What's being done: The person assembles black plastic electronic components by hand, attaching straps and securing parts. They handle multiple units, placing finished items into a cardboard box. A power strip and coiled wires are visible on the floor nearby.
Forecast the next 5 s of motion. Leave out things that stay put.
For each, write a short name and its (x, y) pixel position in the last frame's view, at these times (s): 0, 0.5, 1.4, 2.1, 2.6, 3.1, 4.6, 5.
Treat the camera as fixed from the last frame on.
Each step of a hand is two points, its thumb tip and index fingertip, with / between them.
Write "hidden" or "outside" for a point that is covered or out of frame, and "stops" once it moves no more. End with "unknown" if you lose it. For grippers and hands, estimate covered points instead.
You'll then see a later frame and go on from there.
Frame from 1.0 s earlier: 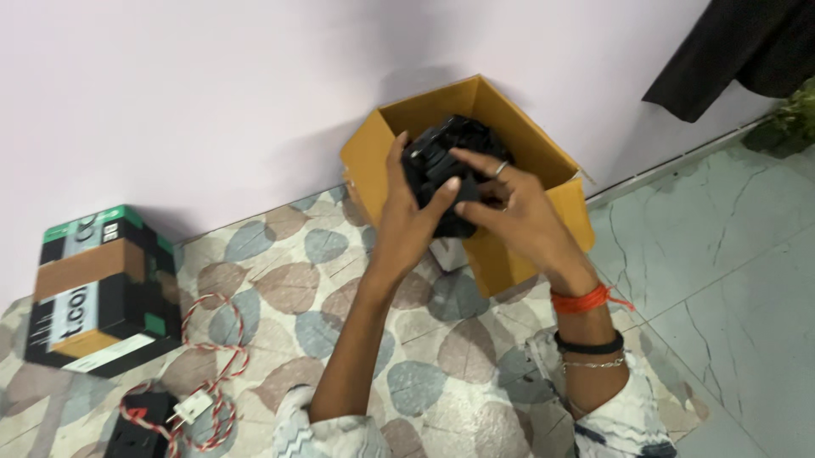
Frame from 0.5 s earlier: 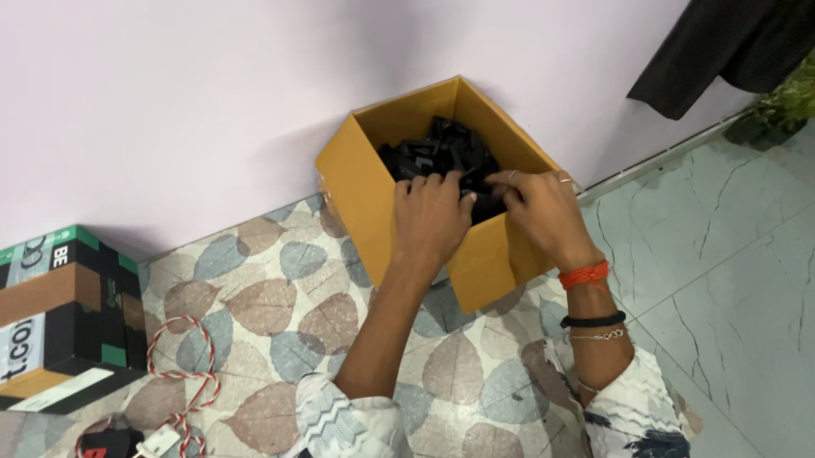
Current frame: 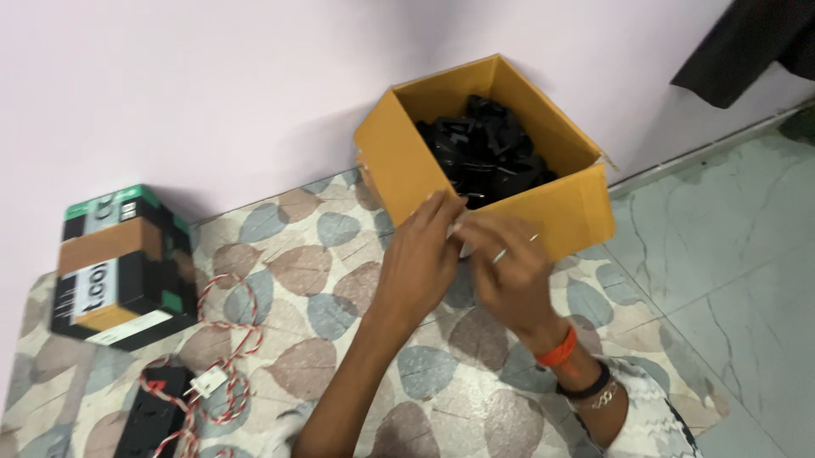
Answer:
black power strip: (153, 417) (153, 417) (153, 417) (153, 417) outside outside (144, 453) outside
red and white twisted cord with plug: (224, 363) (224, 363) (224, 363) (224, 363) (226, 362) (296, 315) (335, 315) (325, 341)
left hand: (453, 236)/(459, 202) (334, 420)/(334, 374) (328, 432)/(318, 381) outside outside outside/(206, 442) outside/(223, 397) (270, 423)/(236, 388)
right hand: (476, 244)/(460, 227) (342, 429)/(332, 389) (333, 424)/(323, 393) outside/(183, 447) outside (238, 452)/(209, 426) (349, 361)/(354, 352) (305, 404)/(275, 369)

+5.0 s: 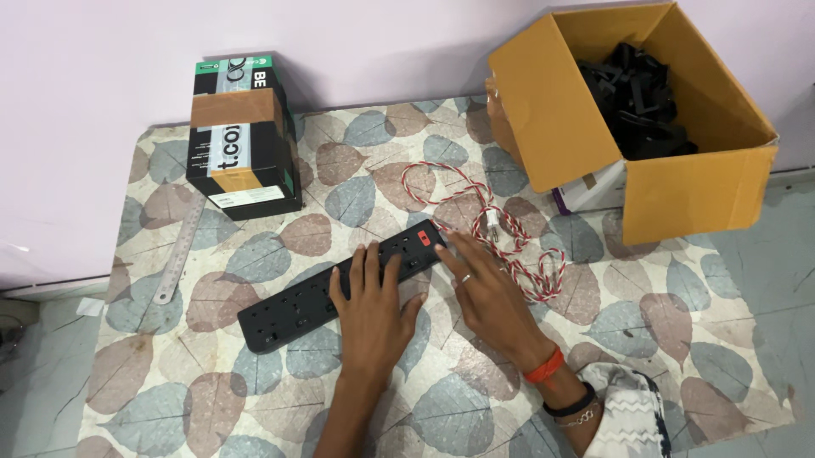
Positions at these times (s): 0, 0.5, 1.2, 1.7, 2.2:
black power strip: (341, 286) (357, 313) (362, 304) (338, 298) (350, 304)
red and white twisted cord with plug: (494, 229) (496, 223) (482, 230) (475, 252) (465, 260)
left hand: (418, 294)/(392, 256) (441, 326)/(408, 273) (438, 323)/(419, 273) (413, 297)/(401, 257) (432, 294)/(410, 261)
right hand: (459, 283)/(441, 244) (481, 266)/(468, 241) (465, 285)/(458, 264) (454, 292)/(459, 286) (440, 299)/(442, 284)

